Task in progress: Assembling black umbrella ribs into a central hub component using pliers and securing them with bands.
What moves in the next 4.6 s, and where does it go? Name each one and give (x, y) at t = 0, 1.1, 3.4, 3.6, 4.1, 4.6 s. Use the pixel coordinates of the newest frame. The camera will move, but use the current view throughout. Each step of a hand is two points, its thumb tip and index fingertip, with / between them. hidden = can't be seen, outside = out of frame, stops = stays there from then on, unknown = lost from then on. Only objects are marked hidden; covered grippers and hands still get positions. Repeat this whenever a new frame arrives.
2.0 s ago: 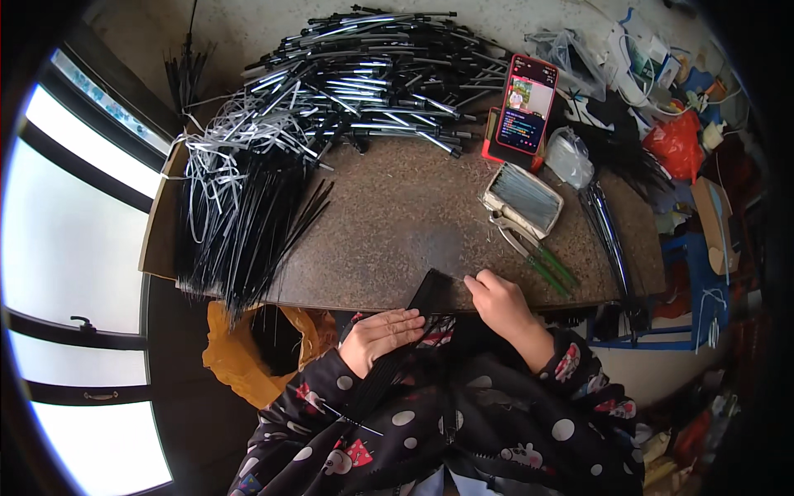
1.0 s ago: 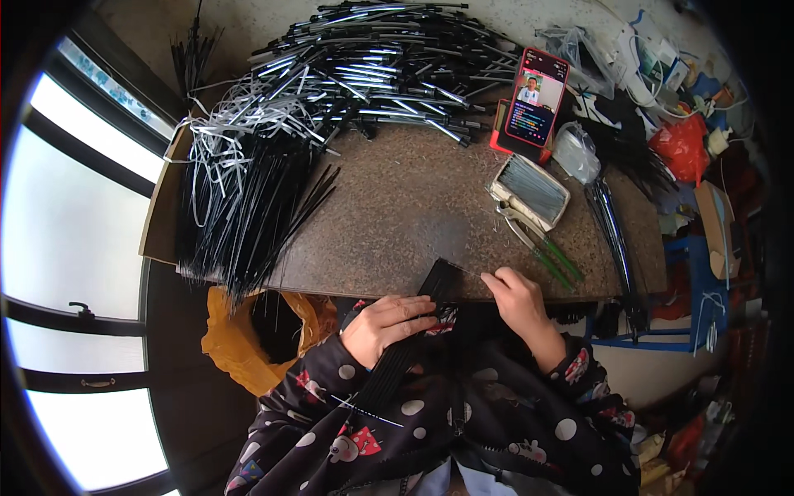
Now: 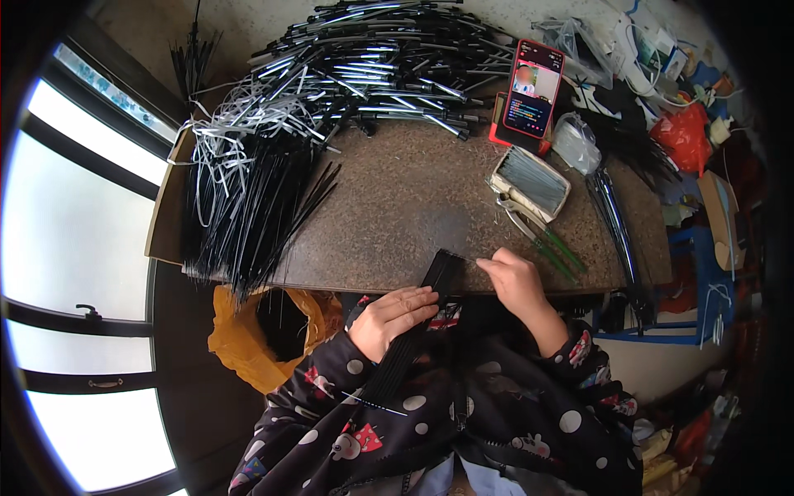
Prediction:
bundle of black umbrella ribs: (411, 330) (440, 259) (444, 262) (443, 262) (440, 256) (441, 274)
thin metal wire: (459, 257) (437, 203) (437, 195) (434, 194) hidden hidden
left hand: (425, 351)/(433, 309) (457, 242)/(459, 228) unknown
right hand: (489, 271)/(481, 264) (462, 310)/(462, 295) (449, 329)/(453, 310) (448, 328)/(455, 308) (444, 331)/(458, 294) (469, 263)/(464, 227)

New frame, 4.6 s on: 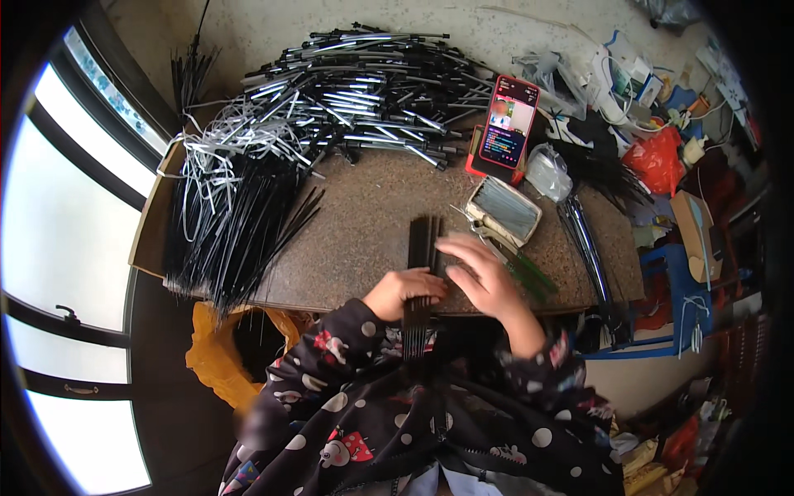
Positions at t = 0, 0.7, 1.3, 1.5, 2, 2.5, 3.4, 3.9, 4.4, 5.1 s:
bundle of black umbrella ribs: (418, 295) (421, 310) (395, 336) (381, 340) (382, 346) hidden hidden hidden (385, 349) (384, 348)
thin metal wire: hidden hidden hidden hidden (470, 276) (471, 301) (455, 305) (436, 284) (436, 287) (446, 286)
left hand: (436, 300)/(441, 290) (412, 383)/(452, 358) (411, 363)/(420, 316) (399, 372)/(408, 319) (398, 370)/(407, 326) unknown
right hand: (445, 284)/(440, 250) (415, 279)/(405, 251) (447, 235)/(454, 221) (456, 285)/(457, 270) (480, 295)/(482, 282) (473, 307)/(475, 296) (461, 306)/(460, 298) (454, 298)/(452, 292) (450, 302)/(446, 294) (473, 301)/(468, 292)

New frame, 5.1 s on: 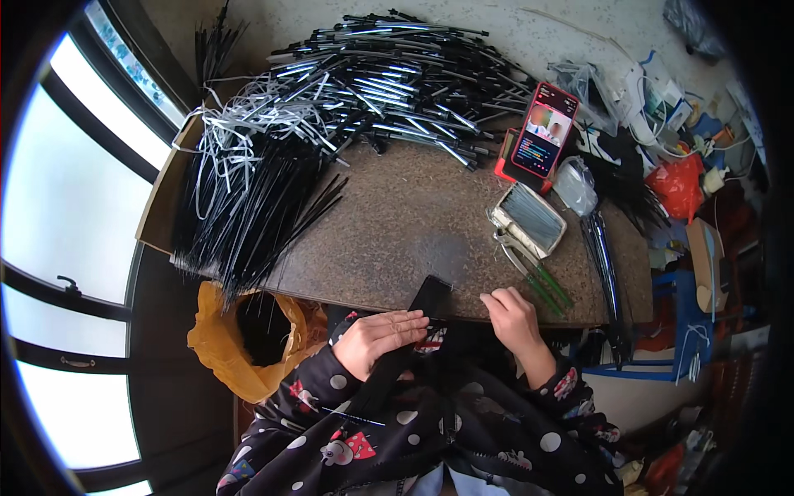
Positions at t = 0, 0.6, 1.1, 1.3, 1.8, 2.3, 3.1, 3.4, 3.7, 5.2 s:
bundle of black umbrella ribs: (398, 350) (403, 342) (536, 258) (605, 258) (537, 254) (514, 273) (516, 327) (489, 324) (486, 319) (498, 263)
umbrella shaft with black hub: hidden hidden hidden hidden (427, 142) (388, 212) (428, 299) (439, 317) (448, 318) (491, 251)
thin metal wire: (464, 290) (442, 283) hidden hidden hidden hidden (477, 299) hidden hidden (459, 200)
left hand: (409, 376)/(424, 331) (415, 371)/(428, 334) (508, 292)/(518, 274) (450, 185)/(447, 164) (427, 148)/(427, 140) (399, 132)/(388, 71) (420, 245)/(428, 166) (448, 281)/(447, 211) (458, 288)/(451, 228) (498, 245)/(520, 190)
right hand: (489, 308)/(486, 299) (461, 295)/(454, 284) (584, 260)/(551, 222) (664, 270)/(615, 222) (590, 235)/(548, 206) (549, 251)/(550, 207) (545, 290)/(535, 223) (493, 277)/(493, 204) (491, 270)/(492, 203) (517, 234)/(557, 167)

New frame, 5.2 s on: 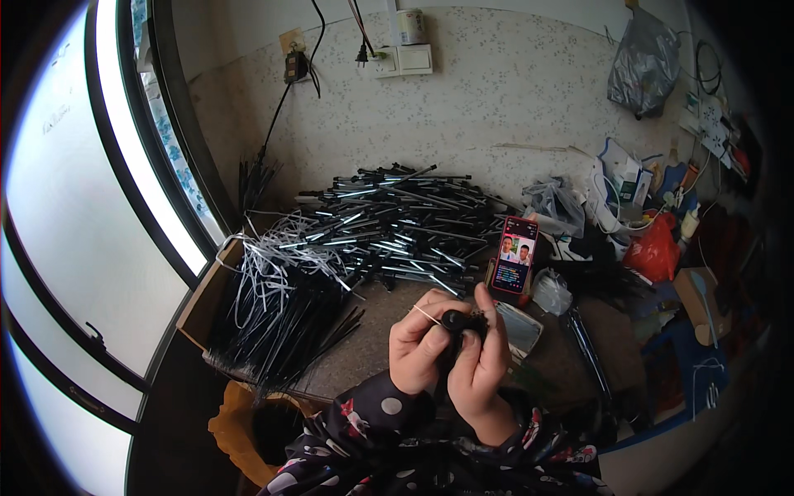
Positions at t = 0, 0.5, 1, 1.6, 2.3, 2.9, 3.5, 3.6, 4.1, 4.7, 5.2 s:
bundle of black umbrella ribs: (454, 347) (449, 342) (448, 324) (443, 348) (415, 400) (408, 384) (383, 380) (389, 383) (373, 391) (391, 378) (390, 374)
green-handled pliers: (524, 372) (524, 372) (524, 372) (524, 372) (524, 372) (481, 395) (453, 402) (445, 416) (433, 420) (438, 413) (436, 407)
umbrella shaft with black hub: (449, 341) (451, 329) (447, 315) (441, 336) (413, 397) (408, 378) (383, 373) (389, 377) (367, 380) (393, 368) (390, 366)
thin metal wire: (429, 316) hidden hidden (466, 317) (442, 361) (426, 388) (403, 378) (406, 384) (380, 388) (403, 378) hidden
left hand: (449, 336)/(467, 307) (440, 306)/(446, 281) (454, 308)/(450, 279) (458, 342)/(449, 321) (441, 400)/(427, 390) (436, 392)/(421, 380) (402, 386)/(395, 370) (408, 391)/(401, 374) (393, 392)/(387, 362) (410, 396)/(407, 364) (432, 391)/(406, 361)
right hand: (464, 330)/(483, 289) (469, 321)/(471, 288) (461, 317)/(462, 300) (451, 340)/(455, 327) (433, 416)/(441, 395) (488, 427)/(494, 401) (483, 445)/(477, 433) (490, 441)/(476, 435) (458, 448)/(448, 428) (452, 446)/(449, 419) (457, 444)/(443, 427)

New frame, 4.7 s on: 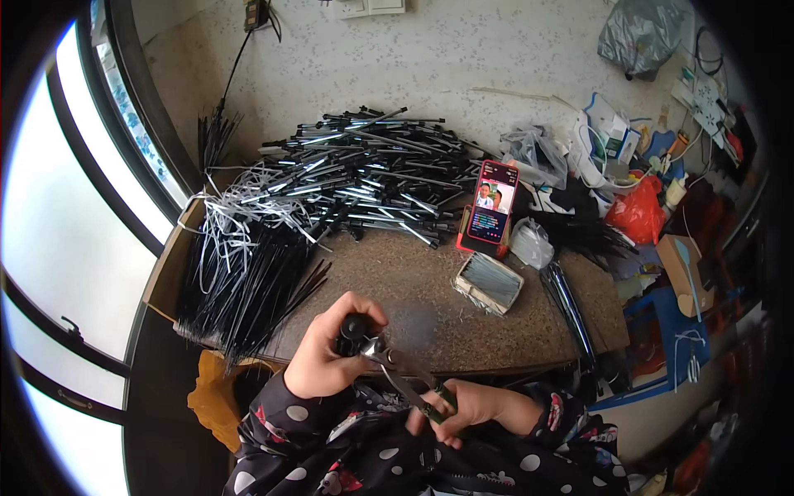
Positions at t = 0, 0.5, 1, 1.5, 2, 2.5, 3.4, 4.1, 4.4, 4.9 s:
bundle of black umbrella ribs: (354, 343) (350, 340) (336, 351) (331, 350) (348, 354) (449, 318) (415, 307) (402, 325) (407, 326) (446, 342)
green-handled pliers: (409, 381) (411, 373) (404, 372) (408, 350) (484, 328) (502, 333) stops
umbrella shaft with black hub: (355, 332) (350, 330) (334, 341) (329, 344) (337, 341) (438, 329) (424, 268) (396, 302) (411, 296) (456, 328)
left hand: (376, 363)/(370, 327) (399, 359)/(368, 323) (393, 354)/(362, 332) (384, 350)/(359, 308) (357, 339)/(353, 293) (323, 390)/(336, 342) (420, 277)/(406, 246) (396, 318)/(382, 287) (418, 325)/(401, 296) (431, 343)/(433, 326)
right hand: (429, 414)/(424, 383) (433, 412)/(417, 393) (407, 415)/(408, 411) (437, 379)/(445, 365) (490, 349)/(506, 332) (453, 317)/(458, 294) (424, 294)/(436, 278) (413, 320)/(416, 294) (420, 316)/(426, 291) (456, 337)/(460, 306)

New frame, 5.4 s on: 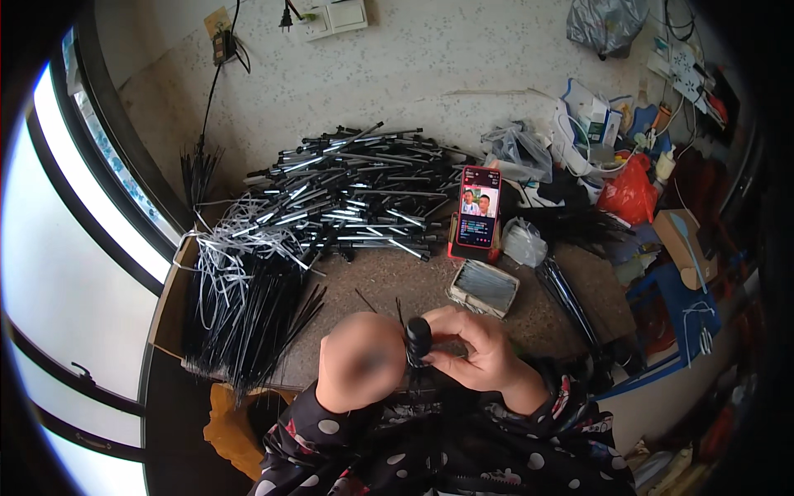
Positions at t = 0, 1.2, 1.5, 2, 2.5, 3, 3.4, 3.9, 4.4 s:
bundle of black umbrella ribs: (418, 366) (409, 348) (397, 351) (394, 354) (389, 349) (382, 357) (331, 359) (354, 359) (346, 356)
green-handled pliers: (496, 345) (496, 345) (496, 345) (496, 345) (496, 345) (496, 345) (496, 345) (450, 358) (415, 364)
umbrella shaft with black hub: (418, 347) (406, 321) (390, 336) (383, 339) (375, 337) (369, 343) (298, 370) (335, 346) (335, 341)
left hand: (403, 355)/(400, 343) (396, 342)/(396, 308) (397, 357)/(394, 321) (397, 355)/(398, 327) (421, 366)/(412, 345) (419, 357)/(419, 332) (370, 352)/(354, 303) (377, 359)/(369, 292) (389, 385)/(352, 287)
right hand: (422, 357)/(423, 332) (419, 340)/(424, 331) (411, 352)/(415, 343) (405, 347)/(407, 338) (402, 347)/(412, 336) (402, 349)/(417, 345) (466, 357)/(469, 337) (468, 392)/(467, 371) (465, 389)/(468, 376)

